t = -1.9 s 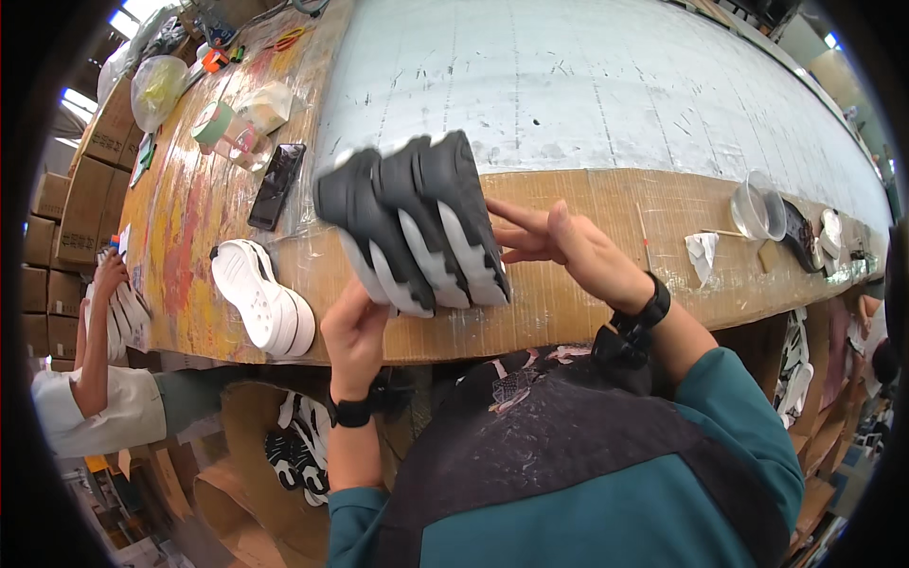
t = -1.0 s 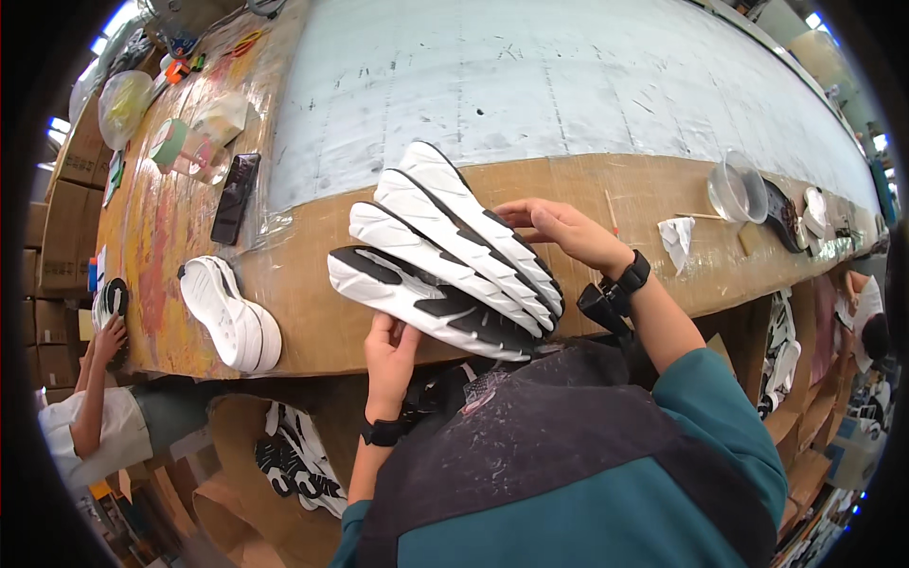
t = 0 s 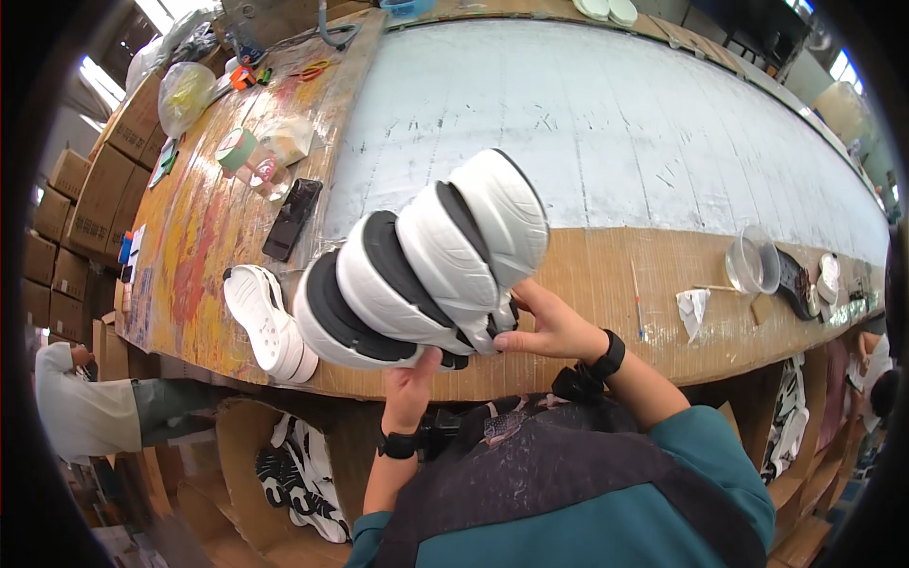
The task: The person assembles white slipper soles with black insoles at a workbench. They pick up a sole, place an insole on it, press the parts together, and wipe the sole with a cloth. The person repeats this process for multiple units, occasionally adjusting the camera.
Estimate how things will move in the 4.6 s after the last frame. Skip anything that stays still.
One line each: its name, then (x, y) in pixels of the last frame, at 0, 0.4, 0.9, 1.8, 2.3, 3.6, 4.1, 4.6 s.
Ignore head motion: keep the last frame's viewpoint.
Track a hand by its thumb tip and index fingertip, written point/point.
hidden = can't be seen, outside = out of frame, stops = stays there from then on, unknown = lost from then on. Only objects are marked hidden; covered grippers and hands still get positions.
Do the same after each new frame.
stack of black-and-white soles: (423, 267) (454, 275) (246, 457) outside (194, 533) hidden hidden hidden
white sole with black tread: (261, 319) (261, 319) (261, 319) (261, 319) (270, 315) (375, 384) (418, 384) (284, 490)
left hand: (434, 353)/(431, 329) (456, 373)/(455, 346) (320, 417)/(301, 389) (178, 546)/(189, 533) (271, 339)/(264, 336) (389, 396)/(373, 360) (395, 386)/(401, 352) (262, 498)/(267, 477)
right hand: (497, 345)/(487, 273) (504, 345)/(499, 283) (364, 428)/(289, 397) (413, 365)/(393, 353) (447, 381)/(439, 365) (419, 423)/(412, 367) (434, 424)/(429, 370) (455, 408)/(440, 387)

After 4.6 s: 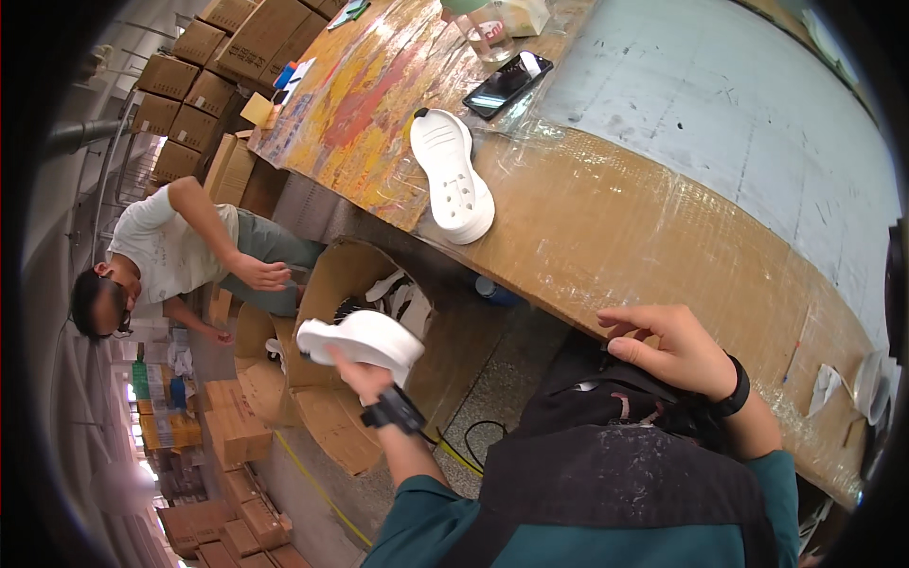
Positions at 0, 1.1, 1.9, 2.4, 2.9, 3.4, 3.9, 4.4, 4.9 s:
white sole with black tread: (452, 176) (559, 288) (601, 294) (646, 327) (643, 320) (663, 293) (661, 296) (368, 317) hidden
left hand: (330, 342)/(348, 324) (548, 298)/(578, 263) (626, 322)/(624, 293) (649, 315)/(673, 295) (646, 315)/(664, 303) (660, 349)/(654, 276) (670, 371)/(661, 307) (357, 325)/(366, 315) (513, 144)/(506, 132)
right hand: (615, 347)/(606, 316) (605, 363)/(605, 282) (656, 353)/(678, 319) (703, 348)/(691, 330) (707, 340)/(702, 326) (699, 337)/(692, 305) (696, 334)/(689, 298) (718, 305)/(703, 290) (768, 235)/(762, 224)

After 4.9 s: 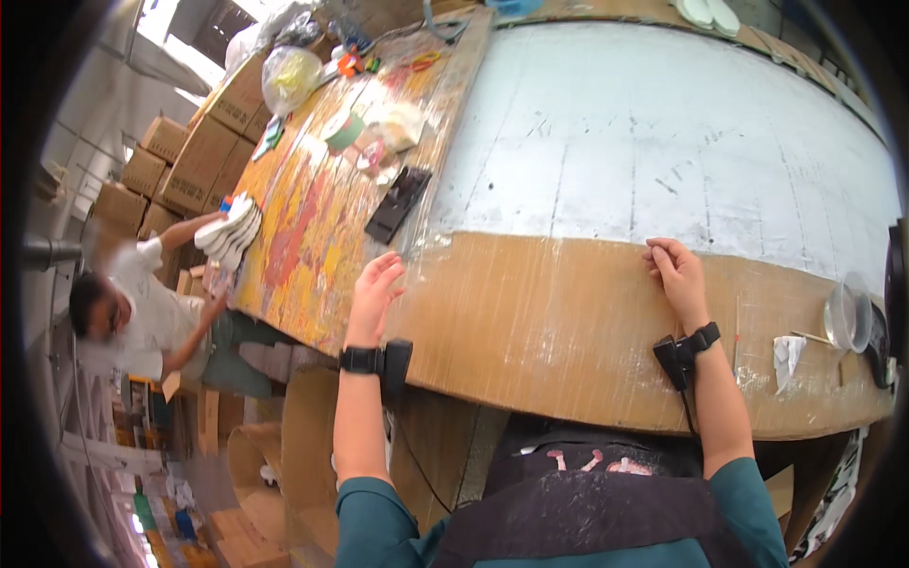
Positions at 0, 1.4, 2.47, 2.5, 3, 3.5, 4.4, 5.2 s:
left hand: (392, 266)/(389, 254) (670, 339)/(664, 297) (663, 371)/(679, 320) (663, 373)/(678, 323) (626, 361)/(631, 290) (564, 317)/(578, 279) (426, 236)/(421, 226) (405, 228)/(369, 220)
right hand: (654, 250)/(646, 243) (686, 213)/(678, 203) (652, 231)/(643, 223) (650, 232)/(641, 224) (621, 224)/(612, 220) (614, 225)/(612, 224) (626, 231)/(621, 227) (621, 235)/(616, 232)

